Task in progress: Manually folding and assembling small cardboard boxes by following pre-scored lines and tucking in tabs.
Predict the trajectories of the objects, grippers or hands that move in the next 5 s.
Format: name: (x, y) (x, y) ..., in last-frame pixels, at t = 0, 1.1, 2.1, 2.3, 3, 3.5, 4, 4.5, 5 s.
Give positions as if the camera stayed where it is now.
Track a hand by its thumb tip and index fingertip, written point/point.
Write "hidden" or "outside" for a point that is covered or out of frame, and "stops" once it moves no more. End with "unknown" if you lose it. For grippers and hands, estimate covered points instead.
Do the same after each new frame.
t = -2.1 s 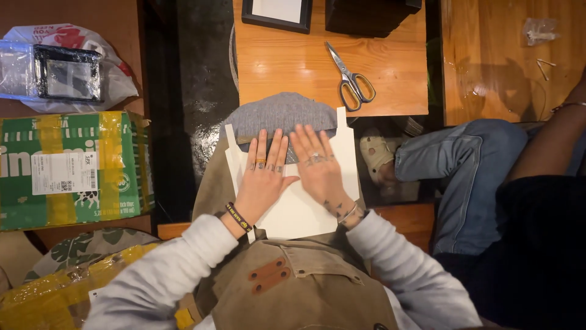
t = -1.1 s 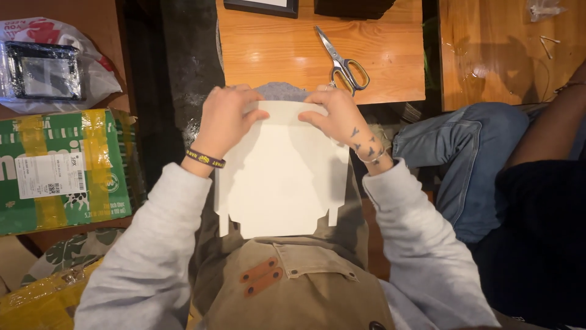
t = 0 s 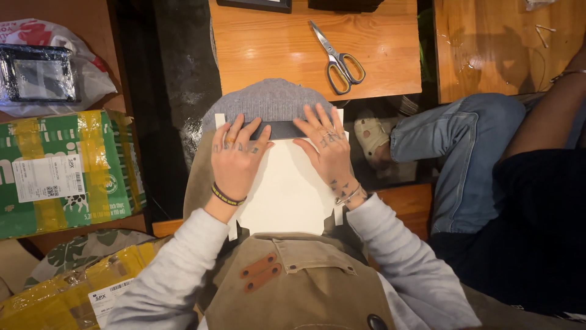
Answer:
black and white cardboard box blank: (282, 176) (283, 176) (277, 188) (278, 186) (287, 153) (284, 163) (284, 179) (282, 182) (284, 172)
left hand: (273, 140)/(269, 127) (273, 137)/(272, 132) (261, 163)/(256, 158) (242, 156)/(251, 149) (227, 161)/(225, 147) (255, 131)/(250, 71) (291, 176)/(268, 140) (281, 175)/(253, 138) (265, 127)/(261, 118)
right hand: (292, 139)/(294, 120) (293, 135)/(296, 132) (317, 149)/(331, 152) (317, 142)/(308, 137) (308, 106)/(298, 85) (292, 126)/(282, 103) (286, 158)/(271, 141) (277, 170)/(296, 124) (292, 122)/(292, 120)

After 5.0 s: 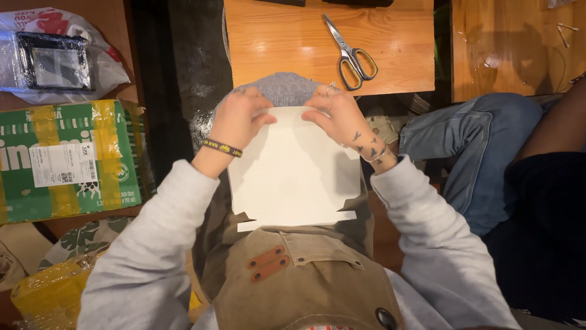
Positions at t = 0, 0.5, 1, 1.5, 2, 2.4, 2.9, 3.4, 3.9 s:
black and white cardboard box blank: (293, 166) (294, 171) (295, 172) (295, 173) (296, 174) (296, 172) (296, 173) (312, 129) (291, 164)
left hand: (275, 119)/(272, 111) (278, 135)/(274, 117) (284, 139)/(284, 121) (287, 134)/(280, 134) (284, 127)/(276, 132) (272, 126)/(247, 110) (252, 128)/(224, 115) (259, 111)/(248, 82) (271, 129)/(262, 71)
right hand: (302, 116)/(302, 114) (303, 131)/(298, 117) (305, 139)/(303, 129) (301, 135)/(303, 132) (300, 123)/(303, 125) (302, 124)/(331, 101) (344, 126)/(371, 111) (349, 89)/(344, 80) (278, 111)/(284, 109)

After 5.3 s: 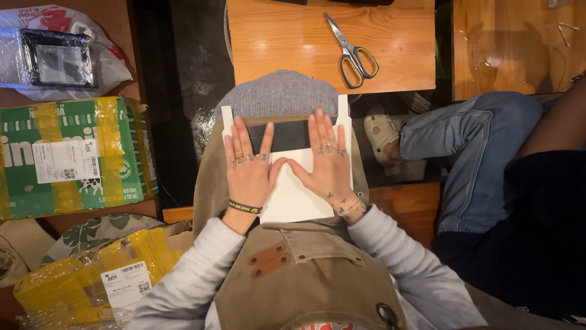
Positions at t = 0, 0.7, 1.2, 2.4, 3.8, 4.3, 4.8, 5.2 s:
left hand: (287, 156)/(270, 123) (277, 111)/(270, 101) (279, 123)/(276, 111) (278, 130)/(273, 128) (281, 125)/(279, 122) (283, 133)/(279, 124) (284, 134)/(280, 134) (283, 144)/(269, 139)
right hand: (289, 159)/(309, 117) (301, 111)/(305, 103) (309, 117)/(301, 109) (296, 129)/(299, 126) (301, 125)/(303, 126) (288, 140)/(294, 113) (291, 139)/(299, 137) (312, 146)/(327, 140)

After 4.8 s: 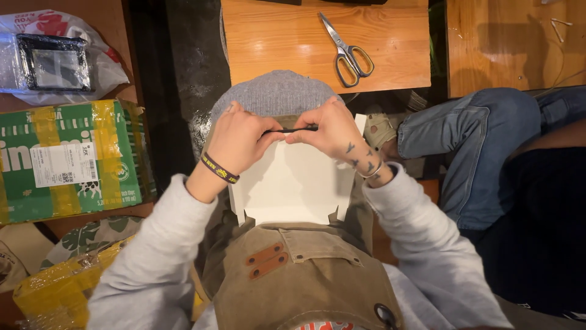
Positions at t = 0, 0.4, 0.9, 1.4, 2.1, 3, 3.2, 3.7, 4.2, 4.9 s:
left hand: (279, 134)/(275, 134) (278, 143)/(264, 139) (243, 130)/(227, 63) (297, 162)/(281, 129) (233, 177)/(198, 157) (253, 192)/(256, 188) (255, 189)/(256, 185) (252, 185)/(257, 173) (256, 173)/(244, 150) (249, 159)/(249, 138)
right hand: (286, 138)/(294, 136) (307, 145)/(322, 139) (349, 122)/(352, 64) (285, 121)/(289, 109) (386, 133)/(372, 137) (327, 187)/(322, 186) (327, 187)/(325, 180) (334, 185)/(334, 163) (334, 167)/(337, 139) (328, 146)/(331, 128)

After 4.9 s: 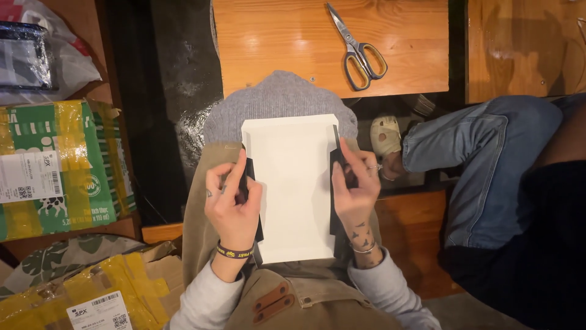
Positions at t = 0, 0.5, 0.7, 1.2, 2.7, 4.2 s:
black and white cardboard box blank: (293, 190) (291, 191) (292, 193) (294, 195) (297, 199) (299, 208)
left hand: (242, 180)/(242, 155) (240, 172)/(243, 158) (242, 172)/(243, 160) (245, 167)/(245, 161) (246, 181)/(246, 164) (261, 171)/(263, 164)
right hand: (339, 164)/(344, 142) (337, 160)/(337, 146) (339, 163)/(338, 151) (341, 162)/(340, 156) (347, 168)/(340, 156) (340, 165)/(332, 162)

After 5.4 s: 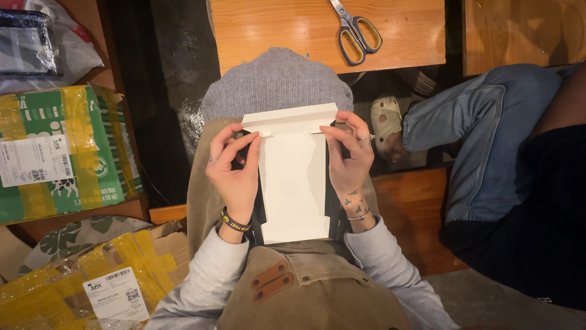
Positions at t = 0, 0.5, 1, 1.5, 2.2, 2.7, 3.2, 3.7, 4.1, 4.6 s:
black and white cardboard box blank: (292, 179) (293, 186) (293, 188) (293, 189) (296, 197) (299, 199) (298, 189) (320, 189) (324, 183) (321, 181)
left hand: (257, 138)/(256, 134) (252, 138)/(244, 130) (251, 139)/(252, 139) (253, 140)/(253, 140) (251, 150)/(259, 153) (273, 156)/(262, 153) (261, 138)/(253, 140) (275, 136)/(269, 141) (275, 140)/(283, 135) (281, 135)/(281, 129)
right hand: (330, 131)/(322, 127) (332, 134)/(324, 137) (332, 133)/(335, 131) (323, 136)/(330, 124) (336, 138)/(323, 145) (326, 149)/(324, 153) (321, 128)/(324, 129) (285, 124)/(282, 113) (293, 130)/(308, 130) (296, 128)/(298, 127)

